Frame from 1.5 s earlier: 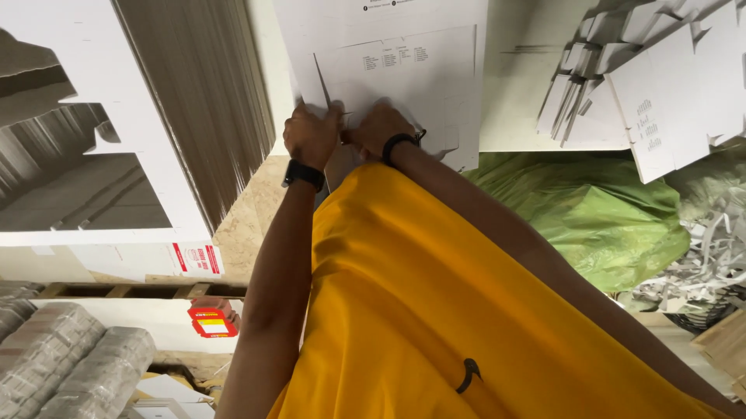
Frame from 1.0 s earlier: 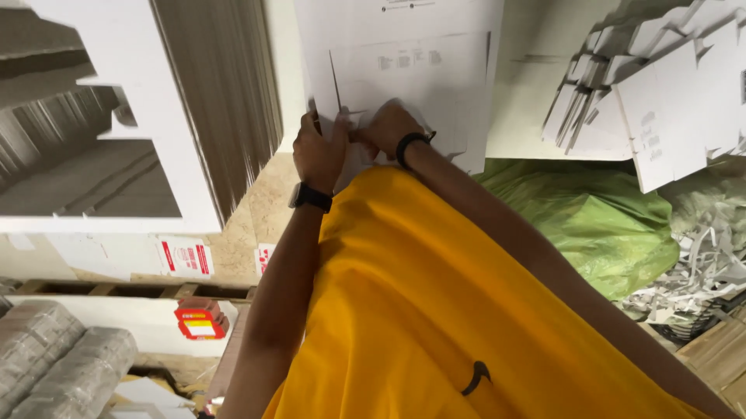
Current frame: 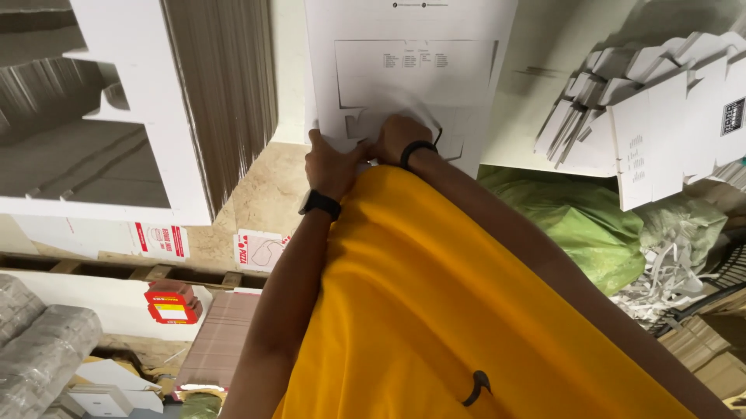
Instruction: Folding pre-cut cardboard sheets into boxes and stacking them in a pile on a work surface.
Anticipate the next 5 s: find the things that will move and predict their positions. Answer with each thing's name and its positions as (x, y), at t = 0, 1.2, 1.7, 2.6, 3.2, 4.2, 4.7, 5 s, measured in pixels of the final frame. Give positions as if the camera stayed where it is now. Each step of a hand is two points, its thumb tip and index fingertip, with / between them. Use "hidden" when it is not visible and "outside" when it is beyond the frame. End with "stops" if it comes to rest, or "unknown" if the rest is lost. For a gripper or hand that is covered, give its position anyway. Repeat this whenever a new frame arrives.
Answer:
large white die-cut cardboard sheets: (410, 37) (403, 41) (403, 44) (400, 43) (412, 23) stops
left hand: (373, 141)/(327, 139) (351, 96)/(313, 85) (354, 110)/(344, 123) (343, 130)/(318, 101) (342, 116)/(332, 101) (350, 129)/(319, 109) (351, 106)/(319, 101) (346, 107)/(325, 97)
right hand: (368, 154)/(381, 160) (349, 102)/(364, 132) (346, 101)/(363, 135) (354, 126)/(366, 147) (359, 122)/(371, 141) (363, 129)/(369, 144) (358, 124)/(367, 141) (356, 121)/(366, 137)

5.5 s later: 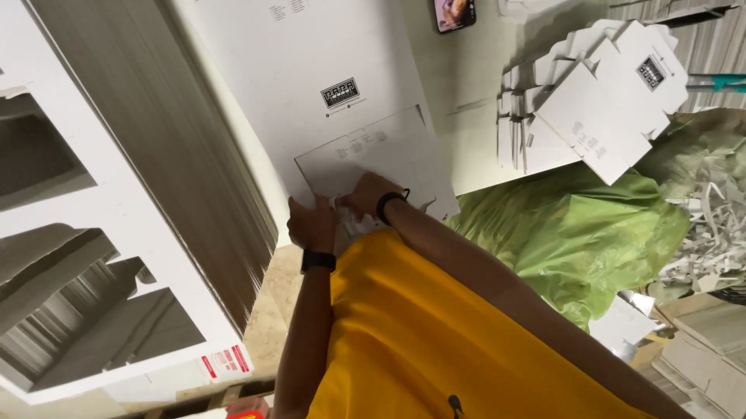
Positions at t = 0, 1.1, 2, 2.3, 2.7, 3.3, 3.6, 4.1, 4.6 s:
large white die-cut cardboard sheets: (338, 95) (346, 122) (345, 117) (345, 116) (348, 128) (349, 127) stops
right hand: (338, 204)/(354, 217) (339, 209)/(350, 214) (325, 196)/(346, 215) (323, 198)/(348, 214) (321, 194)/(342, 208) (323, 198)/(344, 212) (323, 194)/(343, 212) (348, 215)/(357, 224) (336, 215)/(355, 220)

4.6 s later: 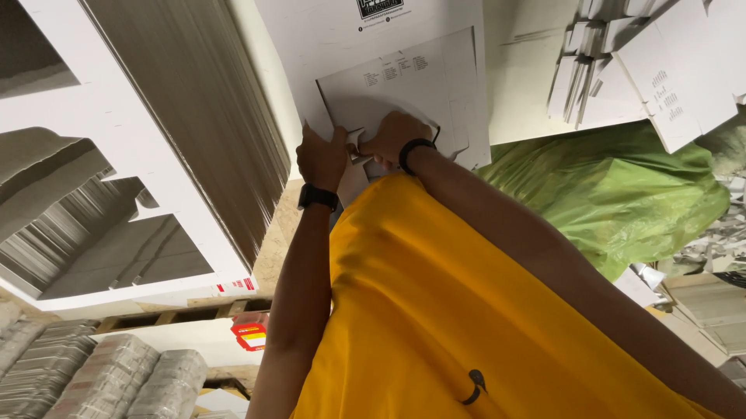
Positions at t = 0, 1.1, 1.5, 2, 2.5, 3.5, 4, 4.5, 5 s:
large white die-cut cardboard sheets: (382, 41) (386, 34) (381, 47) (364, 50) (362, 42) (366, 33) (365, 34) (362, 35) (360, 41)
left hand: (343, 130)/(321, 125) (354, 144)/(318, 134) (350, 156)/(316, 140) (329, 153)/(278, 129) (429, 106)/(366, 57) (446, 89)/(363, 43) stops
right hand: (355, 153)/(376, 161) (359, 148)/(377, 156) (384, 148)/(391, 145) (449, 137)/(476, 131) (439, 135)/(447, 138) (452, 104)/(460, 91) (451, 102)/(461, 94) (454, 102)/(464, 95) (450, 110)/(457, 103)

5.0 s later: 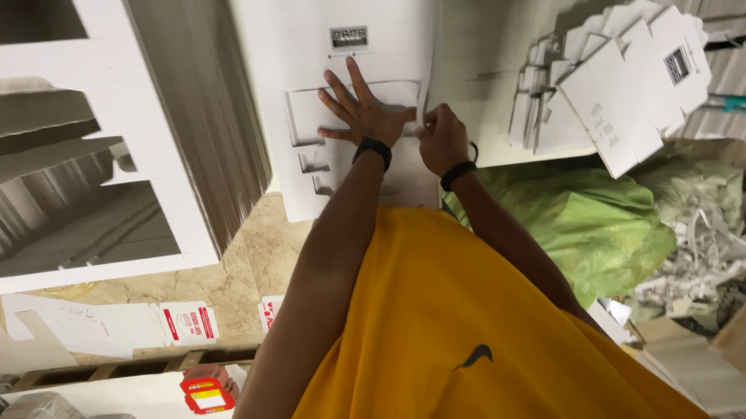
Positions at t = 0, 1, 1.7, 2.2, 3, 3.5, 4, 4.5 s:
large white die-cut cardboard sheets: (347, 61) (354, 65) (354, 64) (350, 68) (360, 59) (359, 51) (358, 55) (361, 56)
left hand: (420, 112)/(345, 60) (430, 153)/(374, 80) (429, 152)/(376, 81) (414, 175)/(394, 92) (409, 166)/(391, 83) (421, 143)/(380, 76) (424, 146)/(381, 79) (416, 145)/(381, 76)
right hand: (426, 127)/(432, 120) (434, 150)/(439, 150) (423, 151)/(435, 160) (408, 159)/(415, 168) (425, 137)/(435, 153) (418, 133)/(434, 148) (420, 141)/(441, 158) (417, 142)/(442, 156)

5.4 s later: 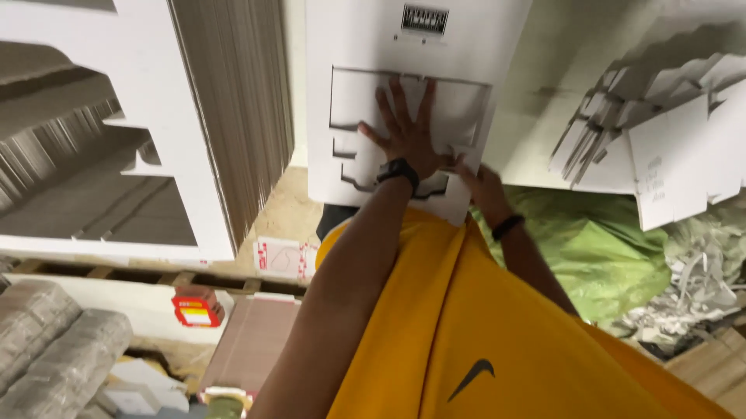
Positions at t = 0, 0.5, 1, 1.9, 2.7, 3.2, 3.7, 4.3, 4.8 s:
large white die-cut cardboard sheets: (417, 49) (413, 39) (410, 47) (415, 107) (429, 44) (410, 23) (396, 32) (395, 25) (397, 26)
bunch of white box blanks: (403, 130) (403, 130) (397, 129) (408, 149) (652, 299) outside outside outside outside
left hand: (452, 155)/(429, 76) (445, 142)/(429, 75) (429, 153)/(428, 104) (399, 206)/(414, 182) (382, 221)/(411, 199) (368, 214)/(395, 195) (368, 211)/(390, 192) stops
right hand: (457, 157)/(457, 168) (453, 184)/(450, 188) (466, 174)/(459, 179) (410, 181)/(415, 174) (682, 318)/(697, 309) outside outside outside outside

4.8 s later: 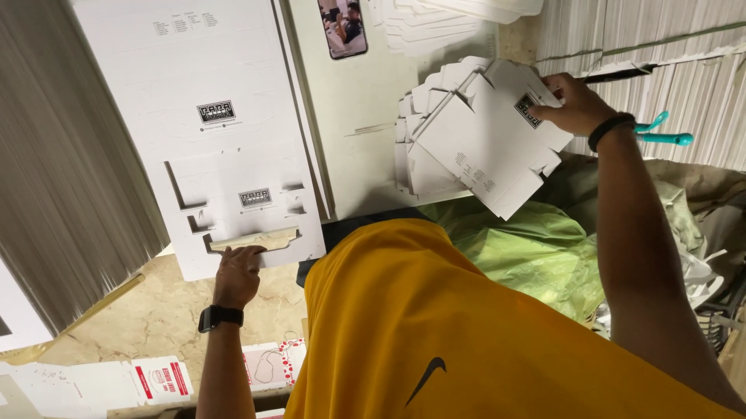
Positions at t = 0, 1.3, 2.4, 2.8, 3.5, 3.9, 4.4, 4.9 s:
large white die-cut cardboard sheets: (218, 120) (221, 124) (224, 133) (222, 135) (21, 413) (199, 254) (293, 170) (241, 187)
bunch of white box blanks: (495, 137) (523, 150) (466, 138) (445, 147) (379, 281) stops
left hand: (250, 270)/(264, 249) (254, 262)/(266, 245) (250, 267)/(264, 246) (249, 262)/(256, 250) (14, 368)/outside unknown
right hand: (529, 111)/(543, 86) (560, 66)/(589, 98) (470, 66)/(479, 66) (473, 69)/(481, 55) (353, 214)/(356, 191) (314, 269)/(335, 209) (278, 256)/(309, 218) (288, 228)/(302, 216)

